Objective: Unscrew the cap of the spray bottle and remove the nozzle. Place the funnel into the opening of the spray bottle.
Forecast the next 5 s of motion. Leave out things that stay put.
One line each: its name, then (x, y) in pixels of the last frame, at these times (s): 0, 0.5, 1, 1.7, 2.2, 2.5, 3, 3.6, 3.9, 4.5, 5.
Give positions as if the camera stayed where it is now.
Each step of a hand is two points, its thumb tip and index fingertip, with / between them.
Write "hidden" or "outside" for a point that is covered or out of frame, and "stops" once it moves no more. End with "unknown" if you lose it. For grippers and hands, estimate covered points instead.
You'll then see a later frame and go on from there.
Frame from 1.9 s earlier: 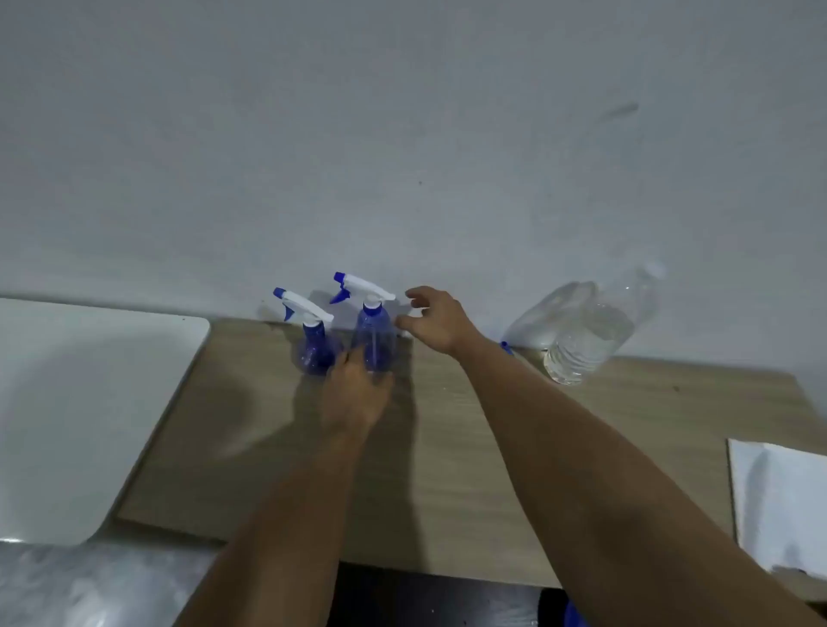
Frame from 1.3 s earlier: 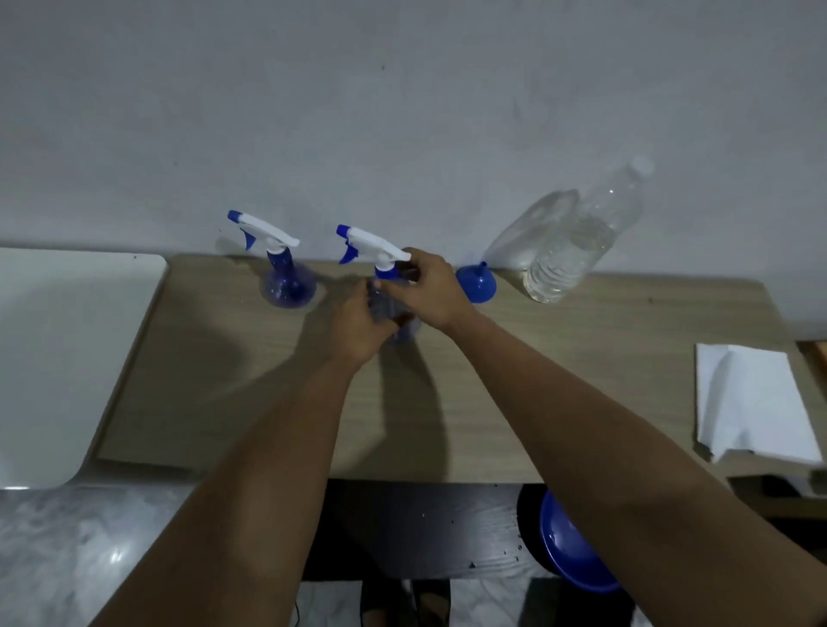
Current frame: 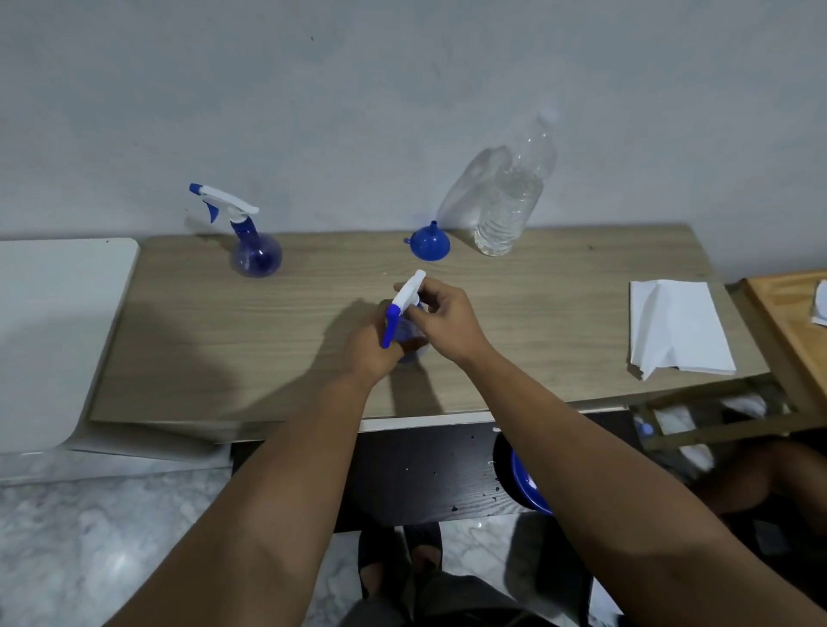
translucent blue spray bottle body: (407, 336) (410, 333) (412, 338) (410, 330) (409, 328) (408, 319) (403, 281) (402, 269) (405, 279) (411, 291) (408, 301)
white and blue spray nozzle: (403, 303) (403, 302) (405, 304) (484, 208) (462, 367) stops
blue funnel: (429, 242) (429, 242) (429, 242) (429, 242) (429, 242) (429, 242) (420, 233) (442, 283) (439, 240) (408, 232) (411, 248)
left hand: (414, 340)/(406, 326) (406, 341)/(404, 330) (411, 342)/(407, 325) (430, 347)/(410, 319) (427, 342)/(407, 312) (424, 336)/(407, 305) (420, 300)/(403, 272) (420, 290)/(403, 263) (427, 297)/(407, 272) (421, 301)/(414, 293) (415, 300)/(410, 295)
right hand: (412, 312)/(404, 295) (405, 319)/(409, 297) (410, 318)/(410, 300) (478, 229)/(477, 220) (476, 369)/(478, 351) (482, 359)/(484, 338) (413, 249)/(428, 221) (433, 289)/(441, 264) (423, 240)/(442, 227) (403, 262)/(422, 244) (393, 280)/(429, 218)

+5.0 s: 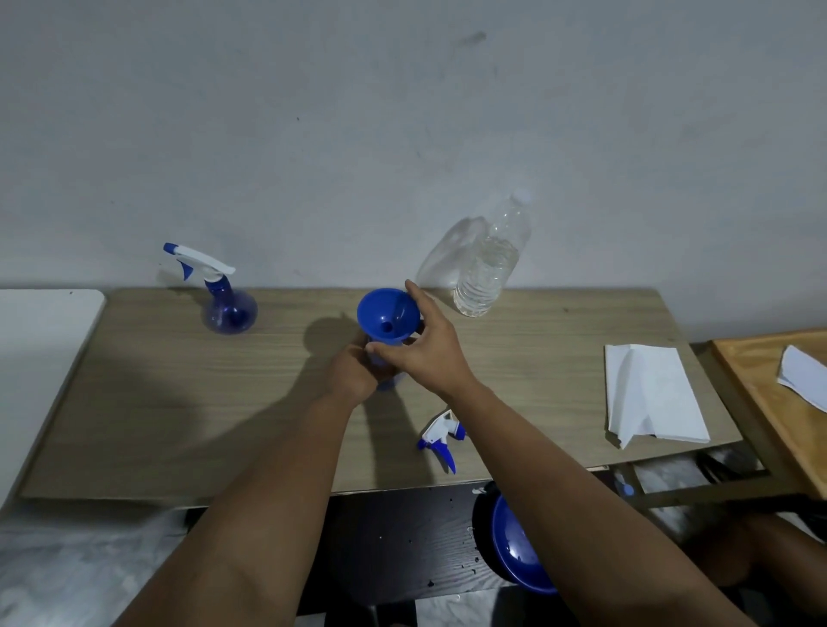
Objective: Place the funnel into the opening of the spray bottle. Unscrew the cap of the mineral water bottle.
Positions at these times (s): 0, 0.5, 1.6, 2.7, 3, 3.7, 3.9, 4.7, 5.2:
clear mineral water bottle: (491, 260) (491, 260) (507, 264) (525, 344) (523, 342) (521, 342) (522, 341) (518, 332) (518, 333)
small white bottle cap: (522, 197) (522, 197) (525, 202) (565, 282) (564, 280) (567, 279) (569, 276) (548, 387) (534, 392)
left hand: (392, 365)/(387, 358) (386, 400)/(367, 382) (533, 254)/(492, 227) (550, 323)/(519, 308) (549, 322)/(516, 304) (546, 323)/(514, 299) (547, 321)/(514, 297) (539, 325)/(510, 300) (541, 325)/(508, 298)
right hand: (369, 350)/(408, 286) (378, 338)/(430, 283) (518, 210)/(521, 197) (540, 294)/(546, 283) (537, 293)/(544, 278) (550, 289)/(543, 274) (557, 285)/(544, 268) (540, 389)/(539, 387) (533, 399)/(532, 383)

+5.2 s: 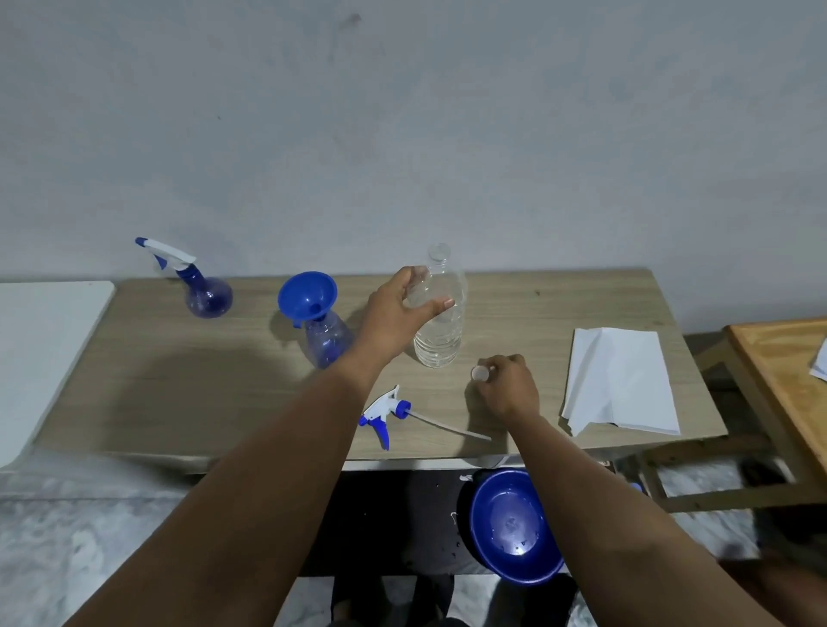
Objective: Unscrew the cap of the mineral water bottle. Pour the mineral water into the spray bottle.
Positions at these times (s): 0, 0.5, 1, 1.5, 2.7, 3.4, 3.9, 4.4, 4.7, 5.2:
translucent blue spray bottle body: (327, 340) (327, 340) (327, 340) (328, 344) (325, 377) (320, 377) stops
blue funnel: (308, 296) (308, 296) (308, 296) (308, 296) (310, 331) stops
clear mineral water bottle: (438, 312) (400, 321) (334, 306) (254, 292) (300, 437) (340, 453) (337, 445) (333, 449) (329, 451) (327, 451)
left hand: (449, 302)/(427, 277) (395, 285)/(376, 252) (280, 329)/(253, 278) (320, 350)/(314, 305) (335, 359)/(311, 299) (331, 356)/(318, 311) stops
right hand: (480, 381)/(485, 365) (395, 304)/(443, 272) (391, 275)/(441, 251) (353, 268)/(396, 231) (354, 365)/(380, 306) (362, 389)/(381, 335) (363, 385)/(385, 325) (359, 392)/(387, 335) (359, 394)/(386, 340) (353, 395)/(383, 340)

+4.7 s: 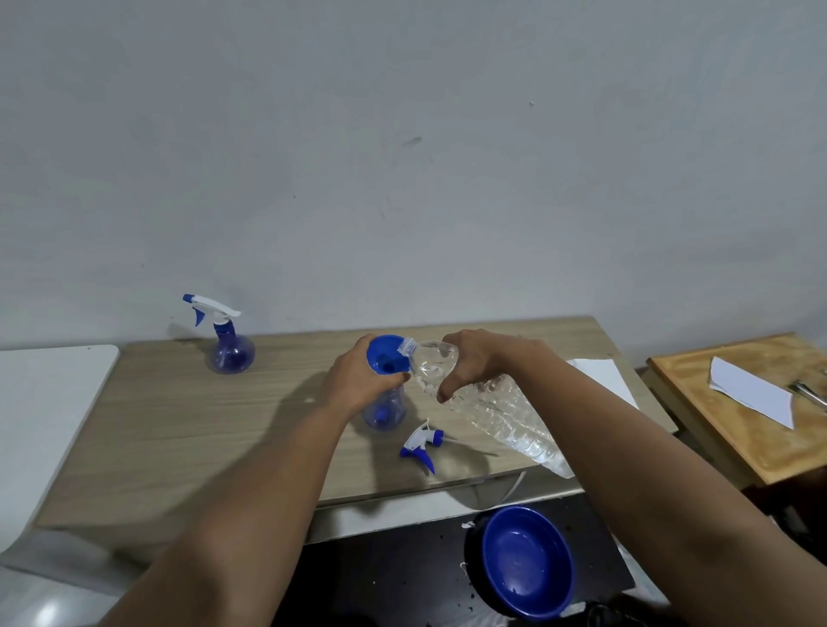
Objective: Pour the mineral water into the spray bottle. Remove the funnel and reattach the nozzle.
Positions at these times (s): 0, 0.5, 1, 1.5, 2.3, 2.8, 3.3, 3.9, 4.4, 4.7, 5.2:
blue funnel: (388, 356) (389, 355) (391, 354) (393, 354) (394, 353) (394, 354) (393, 355) (385, 351) (398, 352) (411, 318) (406, 353)
clear mineral water bottle: (492, 407) (492, 407) (491, 402) (481, 320) (466, 321) (465, 325) (464, 317) stops
left hand: (410, 377)/(388, 342) (411, 377)/(390, 343) (412, 376)/(391, 344) (409, 375)/(391, 346) (414, 374)/(386, 336) (415, 376)/(381, 336) (413, 386)/(378, 334) (384, 384)/(387, 393) (401, 403)/(390, 380) stops
right hand: (442, 402)/(446, 363) (438, 403)/(444, 364) (438, 386)/(446, 343) (459, 298)/(488, 265) (445, 313)/(478, 292) (443, 328)/(485, 296) (454, 343)/(494, 313) (367, 372)/(393, 334) (384, 369)/(397, 346) (400, 329)/(421, 305) (394, 372)/(419, 357)

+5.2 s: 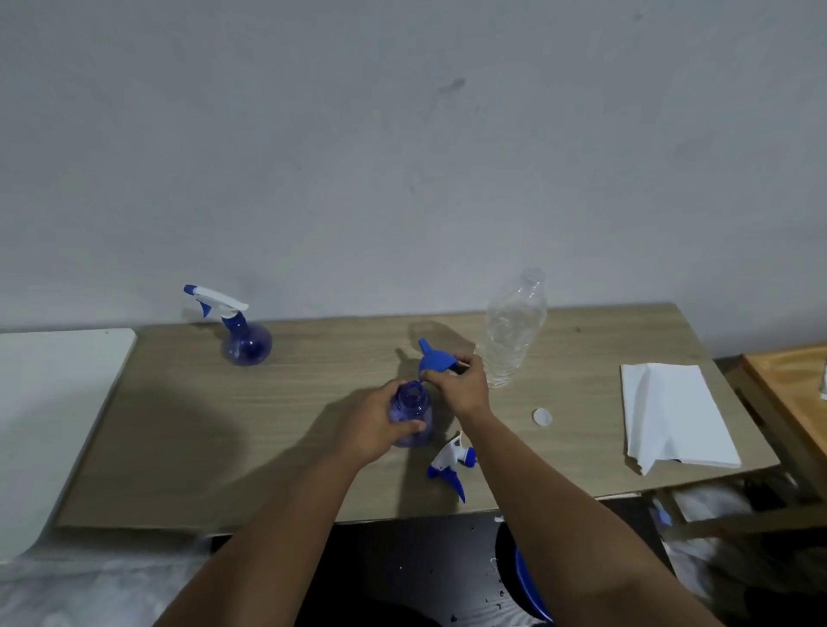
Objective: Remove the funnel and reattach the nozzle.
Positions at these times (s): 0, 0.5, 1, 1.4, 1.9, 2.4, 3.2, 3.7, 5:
translucent blue spray bottle body: (412, 414) (410, 414) (412, 417) (412, 427) (411, 428) (412, 436) (411, 437) (408, 438) (424, 464)
white and blue spray nozzle: (448, 460) (448, 460) (444, 460) (466, 349) (435, 333) (412, 397) (407, 399) (408, 398) (399, 356)
blue funnel: (437, 359) (425, 375) stops
left hand: (422, 430)/(415, 395) (423, 428)/(415, 391) (423, 430)/(414, 394) (426, 438)/(413, 404) (426, 437)/(415, 402) (422, 429)/(415, 401) (393, 429)/(407, 407) (399, 428)/(413, 404) (439, 473)/(420, 423)
right hand: (422, 381)/(452, 361) (430, 392)/(440, 372) (462, 464)/(464, 447) (467, 352)/(471, 360) (433, 347)/(429, 333) (418, 408)/(414, 386) (405, 420)/(418, 392) (407, 418)/(422, 387) (382, 392)/(362, 362)

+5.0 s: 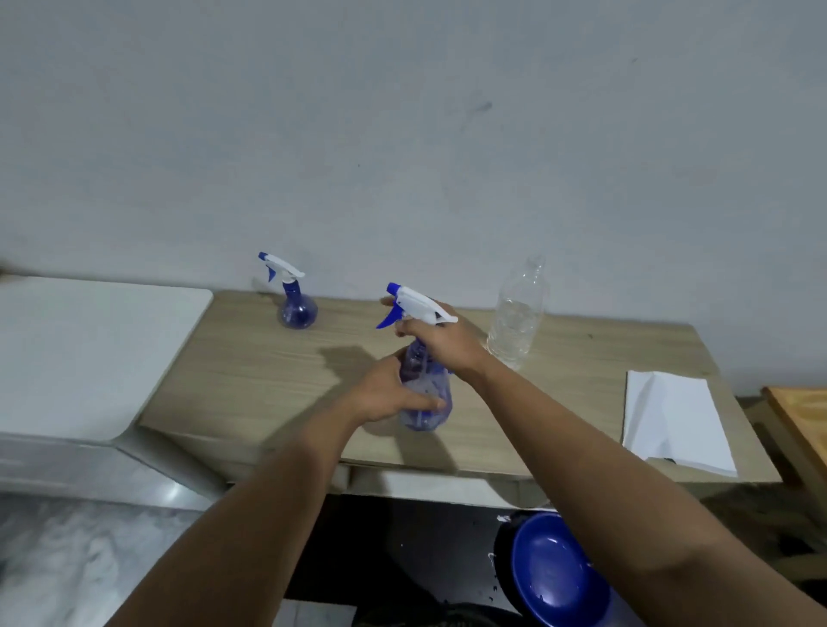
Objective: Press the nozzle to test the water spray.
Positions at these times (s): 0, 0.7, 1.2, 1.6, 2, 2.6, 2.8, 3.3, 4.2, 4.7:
translucent blue spray bottle body: (425, 389) (440, 489) (445, 498) (438, 495) (417, 487) (424, 518) (420, 519) (398, 513) (403, 489) (400, 486)
white and blue spray nozzle: (416, 305) (391, 406) (387, 414) (380, 409) (383, 408) (378, 426) (370, 427) (354, 419) (355, 399) (354, 393)
left hand: (438, 406)/(429, 369) (339, 426)/(314, 402) (339, 429)/(308, 404) (334, 429)/(301, 404) (330, 431)/(298, 406) (319, 440)/(289, 414) (309, 440)/(281, 413) (300, 432)/(273, 404) (302, 410)/(274, 384) (299, 407)/(272, 381)
right hand: (399, 327)/(387, 304) (393, 429)/(388, 430) (379, 435)/(391, 437) (374, 431)/(390, 430) (371, 430)/(379, 429) (368, 454)/(382, 455) (362, 450)/(380, 452) (342, 447)/(353, 445) (342, 426)/(354, 424) (344, 421)/(358, 418)

